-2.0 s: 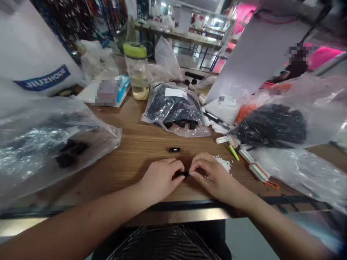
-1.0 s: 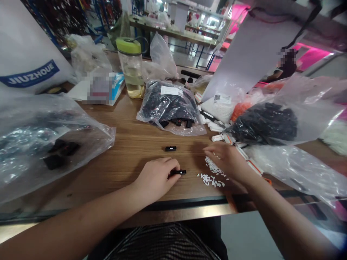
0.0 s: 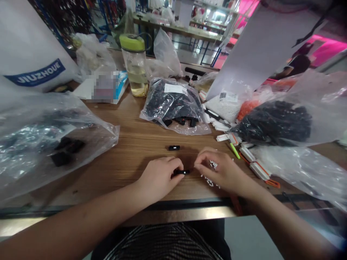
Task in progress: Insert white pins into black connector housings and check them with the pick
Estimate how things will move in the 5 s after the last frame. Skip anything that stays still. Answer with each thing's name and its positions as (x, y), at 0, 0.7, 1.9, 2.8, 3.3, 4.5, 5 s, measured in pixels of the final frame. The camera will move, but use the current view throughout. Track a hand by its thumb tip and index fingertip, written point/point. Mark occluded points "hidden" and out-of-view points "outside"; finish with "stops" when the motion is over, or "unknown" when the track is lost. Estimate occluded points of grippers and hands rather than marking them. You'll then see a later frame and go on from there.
black connector housing: (182, 172) (179, 173) (176, 155) stops
black connector housing: hidden hidden (191, 125) (184, 176) (183, 175) (180, 175) (180, 174)
left hand: (180, 175)/(180, 173) (179, 174)/(180, 173) (176, 160)/(175, 159) (182, 178)/(186, 176) (182, 178)/(184, 176) (180, 177)/(183, 177) (181, 177)/(181, 175)
right hand: (200, 164)/(200, 168) (187, 174)/(184, 176) (194, 127)/(192, 125) (208, 167)/(205, 168) (236, 160)/(233, 162) (188, 174)/(188, 179) (189, 175)/(185, 176)

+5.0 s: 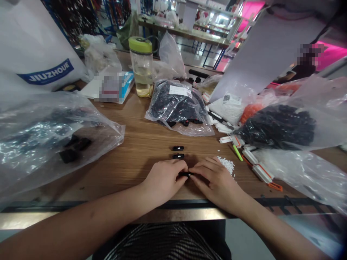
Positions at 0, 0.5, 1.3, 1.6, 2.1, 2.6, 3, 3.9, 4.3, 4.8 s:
black connector housing: (184, 174) (184, 174) (186, 174) (186, 174) (184, 174) (183, 174) (184, 172) (180, 161) hidden hidden
left hand: (184, 177)/(185, 175) (183, 177)/(184, 176) (184, 178)/(184, 176) (184, 177)/(184, 176) (184, 177)/(184, 176) (184, 177)/(182, 176) (182, 173)/(181, 174) (179, 162)/(178, 161) (188, 168)/(185, 172) (188, 169)/(190, 168)
right hand: (193, 175)/(189, 176) (198, 174)/(193, 176) (222, 150)/(222, 153) (223, 151)/(221, 152) (193, 174)/(193, 177) (192, 176)/(188, 178) (193, 177)/(188, 178) (196, 123)/(197, 123) (199, 131)/(196, 130) (199, 130)/(197, 128)

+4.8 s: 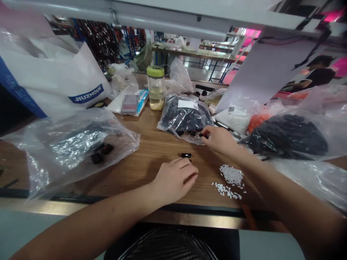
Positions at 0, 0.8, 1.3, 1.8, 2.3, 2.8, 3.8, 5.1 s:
black connector housing: (203, 135) (190, 184) stops
left hand: (195, 174)/(197, 173) (190, 187)/(195, 185) (189, 187)/(193, 186) (190, 187)/(193, 185) (188, 188)/(189, 186) stops
right hand: (205, 139)/(203, 137) (240, 170)/(237, 172) (246, 175)/(245, 178) (246, 171)/(244, 175) (235, 169)/(235, 172) (197, 185)/(197, 188) (194, 191)/(188, 190) (207, 181)/(207, 185)

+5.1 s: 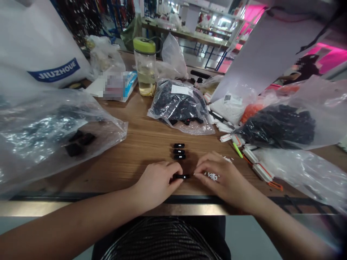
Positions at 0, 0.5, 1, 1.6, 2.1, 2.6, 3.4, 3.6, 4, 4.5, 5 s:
black connector housing: (182, 176) (180, 176) (180, 176) (178, 161) stops
black connector housing: hidden hidden hidden hidden (189, 125) (192, 186) (185, 184) (184, 182) (183, 181) stops
left hand: (179, 180)/(180, 177) (178, 179)/(177, 179) (178, 179)/(180, 177) (172, 164)/(175, 162) (176, 163)/(174, 165) (189, 188)/(196, 179) (183, 185)/(188, 181) (182, 185)/(187, 181) (180, 184)/(180, 183) stops
right hand: (200, 171)/(200, 175) (185, 176)/(185, 180) (187, 180)/(184, 183) (197, 127)/(193, 127) (189, 128)/(187, 124) (198, 196)/(184, 155) (239, 160)/(233, 158) (237, 159)/(234, 159) (231, 158)/(231, 160) (188, 179)/(189, 183) (187, 179)/(187, 185)

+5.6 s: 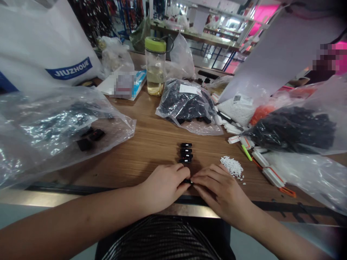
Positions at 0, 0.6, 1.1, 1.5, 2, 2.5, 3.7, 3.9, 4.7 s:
black connector housing: (188, 181) (190, 181) (190, 181) (190, 182) (190, 181) (190, 181) (186, 181) (186, 182) (186, 165)
left hand: (187, 183)/(186, 183) (187, 184)/(185, 183) (187, 184)/(187, 184) (186, 184)/(186, 183) (186, 184)/(186, 183) (187, 184)/(187, 182) (185, 183)/(183, 183) (186, 183)/(184, 182) (182, 168)/(181, 168)
right hand: (197, 184)/(190, 184) (234, 154)/(232, 157) (231, 158)/(229, 161) (236, 156)/(235, 160) (232, 156)/(232, 159) (235, 157)/(234, 161) (194, 183)/(192, 186) (195, 183)/(192, 187) (219, 141)/(216, 144)

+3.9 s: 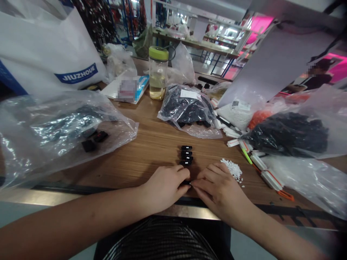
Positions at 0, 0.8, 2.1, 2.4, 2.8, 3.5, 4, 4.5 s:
black connector housing: (187, 183) (187, 167) stops
black connector housing: hidden hidden (194, 189) (184, 191) (185, 187) (185, 188) (187, 187) (184, 189)
left hand: (186, 184)/(185, 184) (183, 170)/(182, 170) (193, 192)/(198, 189) (180, 192)/(184, 192) (184, 191)/(187, 187) (184, 190)/(189, 185) (183, 191)/(185, 189) (182, 192)/(185, 190)
right hand: (196, 185)/(193, 189) (218, 144)/(216, 147) (226, 178)/(222, 180) (247, 179)/(243, 180) (245, 179)/(247, 186) (248, 182)/(245, 181) (224, 181)/(223, 185) (192, 187)/(192, 193)

